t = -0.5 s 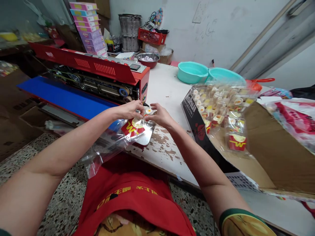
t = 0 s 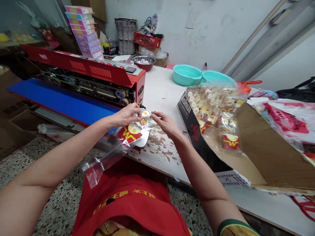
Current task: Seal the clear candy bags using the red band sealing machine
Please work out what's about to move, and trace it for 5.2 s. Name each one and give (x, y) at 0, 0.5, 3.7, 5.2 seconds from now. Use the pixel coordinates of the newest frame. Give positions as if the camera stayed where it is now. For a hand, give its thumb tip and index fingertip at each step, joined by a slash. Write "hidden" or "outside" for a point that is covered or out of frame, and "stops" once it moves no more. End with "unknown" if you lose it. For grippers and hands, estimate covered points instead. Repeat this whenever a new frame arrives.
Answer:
clear candy bag with red fries design: (125, 138) (131, 145) hidden hidden
clear candy bag with red fries design: (229, 134) (229, 134) (214, 86) (124, 141)
left hand: (141, 118)/(140, 120) (146, 106)/(144, 105) (144, 109)/(135, 98) (129, 106)/(128, 107)
right hand: (151, 114)/(149, 113) (149, 115)/(151, 118) (201, 104)/(245, 69) (138, 111)/(145, 111)

